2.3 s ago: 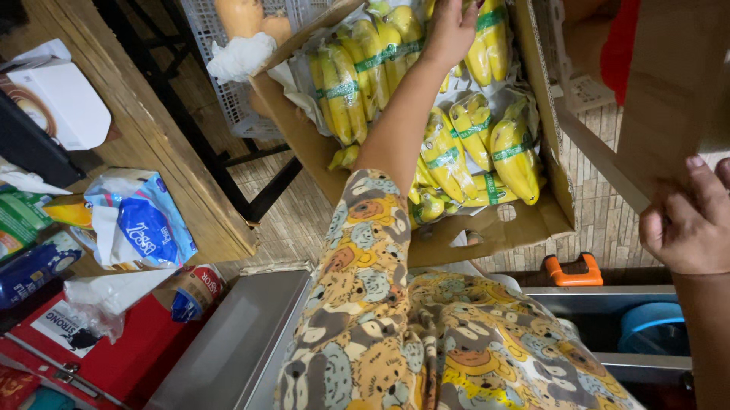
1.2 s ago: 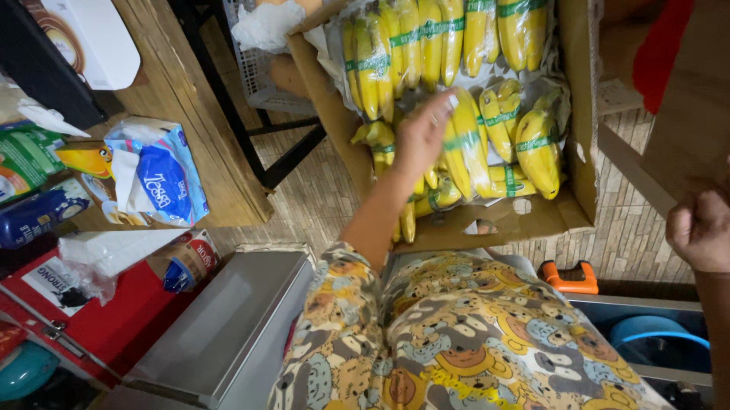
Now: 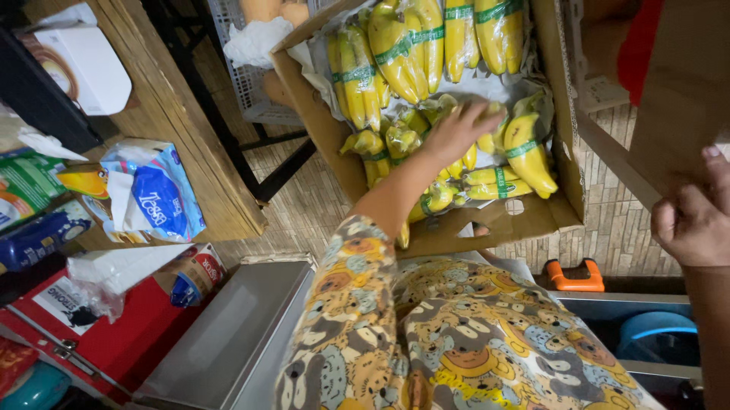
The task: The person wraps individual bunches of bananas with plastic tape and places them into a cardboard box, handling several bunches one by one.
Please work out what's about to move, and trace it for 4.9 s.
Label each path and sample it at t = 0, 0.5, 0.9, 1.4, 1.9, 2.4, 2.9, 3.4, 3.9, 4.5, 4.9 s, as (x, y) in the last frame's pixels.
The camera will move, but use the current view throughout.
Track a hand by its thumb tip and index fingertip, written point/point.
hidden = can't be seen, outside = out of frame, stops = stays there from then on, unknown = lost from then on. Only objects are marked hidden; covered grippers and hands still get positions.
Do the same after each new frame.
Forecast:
wrapped banana bunch with green tape: (397, 55) (397, 55) (397, 55) (397, 55) (397, 55) (397, 55) (397, 55) (397, 55) (397, 52) (381, 51) (383, 68)
wrapped banana bunch with green tape: (490, 128) (506, 114) (449, 48) (445, 43) (445, 43) (445, 43) (445, 43) (445, 43) (445, 43) (445, 43) (452, 31)
wrapped banana bunch with green tape: (527, 153) (527, 153) (527, 153) (509, 142) stops
left hand: (464, 135)/(502, 114) (471, 110)/(488, 87) (448, 11)/(460, 5) (534, 149)/(482, 145) (502, 144)/(488, 124) (379, 100)/(329, 63) (406, 71)/(365, 51) (387, 85)/(364, 62) (409, 57)/(364, 42) (384, 62)/(363, 52) (474, 53)/(425, 11)
right hand: (676, 197)/(672, 186) (673, 196)/(664, 176) (675, 195)/(668, 177) (680, 194)/(666, 175) (676, 198)/(670, 176) (675, 201)/(684, 205) (683, 193)/(679, 171) (681, 192)/(687, 200) (682, 192)/(675, 172) (681, 194)/(678, 184) (681, 194)/(674, 171)

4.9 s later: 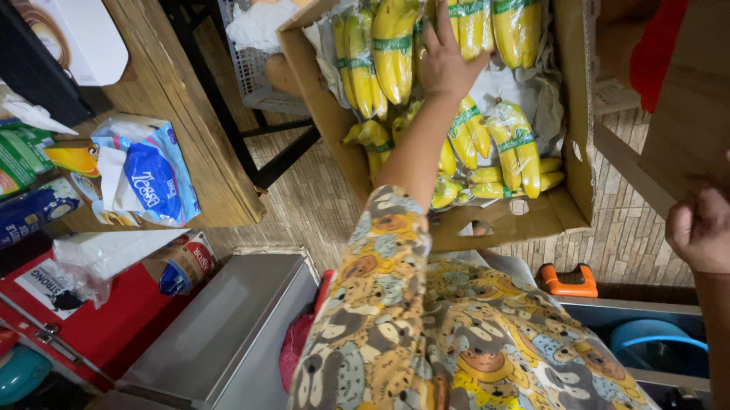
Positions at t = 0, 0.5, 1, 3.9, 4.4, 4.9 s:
wrapped banana bunch with green tape: (468, 23) (444, 27) (462, 20) hidden hidden hidden
left hand: (488, 48)/(441, 1) (451, 74)/(419, 3) (481, 40)/(425, 5) (361, 84)/(325, 72) (386, 176)/(359, 163) (425, 170)/(391, 151)

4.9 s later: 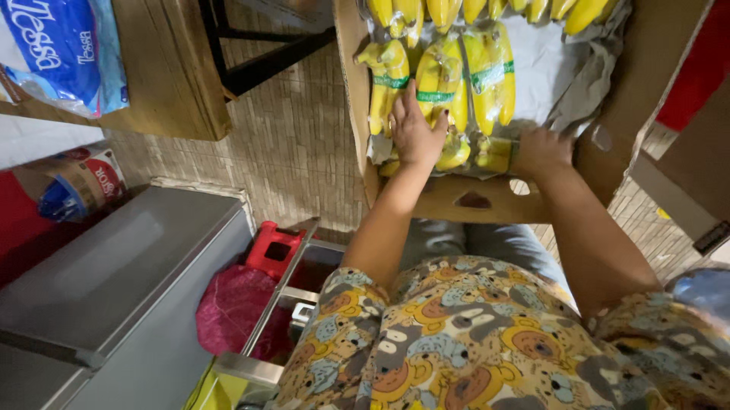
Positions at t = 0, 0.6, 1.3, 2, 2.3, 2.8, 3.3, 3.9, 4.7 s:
wrapped banana bunch with green tape: (508, 155) (555, 120) (623, 65) (623, 65) (623, 65) (623, 65) (623, 65) hidden hidden
wrapped banana bunch with green tape: (490, 76) (489, 72) (488, 73) (527, 78) stops
wrapped banana bunch with green tape: (439, 91) (435, 94) (435, 94) (435, 94) (422, 114) (557, 111) (560, 125) (568, 96) (568, 92)
wrapped banana bunch with green tape: hidden hidden hidden (461, 58) (461, 58) (452, 71) (484, 79) (477, 78) (477, 78)
left hand: (444, 115)/(411, 81) (498, 110)/(482, 74) (495, 99)/(466, 76) (453, 133)/(446, 102) (403, 130)/(391, 110) (470, 89)/(422, 70) (484, 72)/(468, 56) (438, 115)/(427, 91) (431, 106)/(379, 87)
right hand: (515, 161)/(528, 142) (520, 148)/(558, 113) (494, 97)/(515, 77) (441, 97)/(487, 49) (444, 105)/(436, 79) (586, 91)/(613, 68) (596, 105)/(615, 83) (594, 77)/(626, 53) (438, 126)/(462, 89)

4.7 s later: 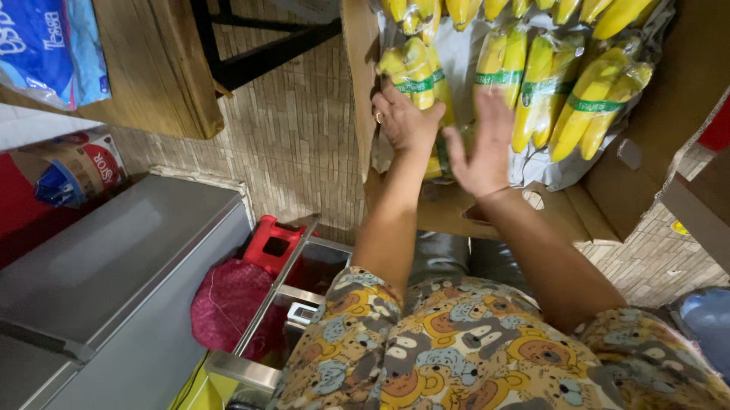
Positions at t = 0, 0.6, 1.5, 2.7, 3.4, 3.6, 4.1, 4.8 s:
wrapped banana bunch with green tape: (500, 75) (500, 75) (500, 75) (500, 75) (480, 79) stops
wrapped banana bunch with green tape: (411, 83) (554, 99) (531, 88) stops
wrapped banana bunch with green tape: (438, 77) (426, 84) (435, 90) (441, 68) (424, 77) (426, 81) (446, 78) (436, 92)
small wrapped banana bunch with green tape: (439, 157) (439, 157) (453, 153) (414, 116) (390, 81) (394, 85) stops
left hand: (442, 107)/(388, 83) (431, 89)/(385, 75) (427, 85)/(404, 74) (405, 86)/(412, 64) (418, 135)/(390, 96) (432, 145)/(422, 126) (455, 101)/(436, 111) (421, 98)/(427, 124)
right hand: (449, 130)/(478, 91) (563, 95)/(600, 65) (473, 139)/(498, 132) (436, 142)/(427, 129) (442, 77)/(433, 49) (450, 66)/(439, 16) (465, 152)/(469, 135) (466, 125)/(466, 123)

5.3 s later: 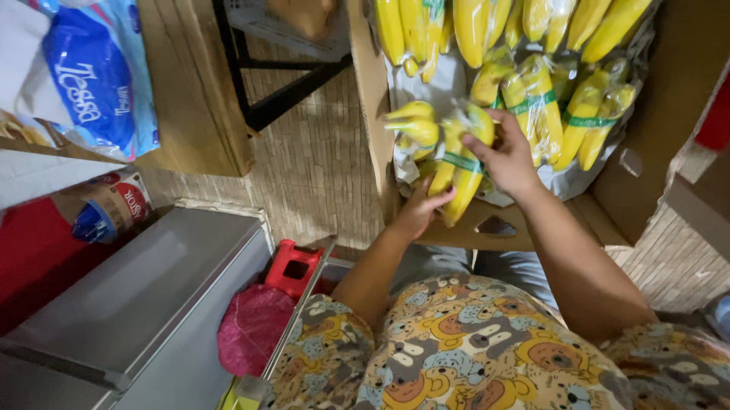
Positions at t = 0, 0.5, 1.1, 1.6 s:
wrapped banana bunch with green tape: (461, 164) (507, 168) (517, 196) (585, 275)
small wrapped banana bunch with green tape: (416, 130) (448, 105) (418, 107) (478, 165)
left hand: (460, 184)/(455, 168) (454, 129)/(434, 97) (436, 112)/(392, 98) (631, 305)/(667, 191)
right hand: (462, 138)/(482, 110) (534, 143)/(552, 110) (547, 171)/(569, 133) (623, 238)/(667, 179)

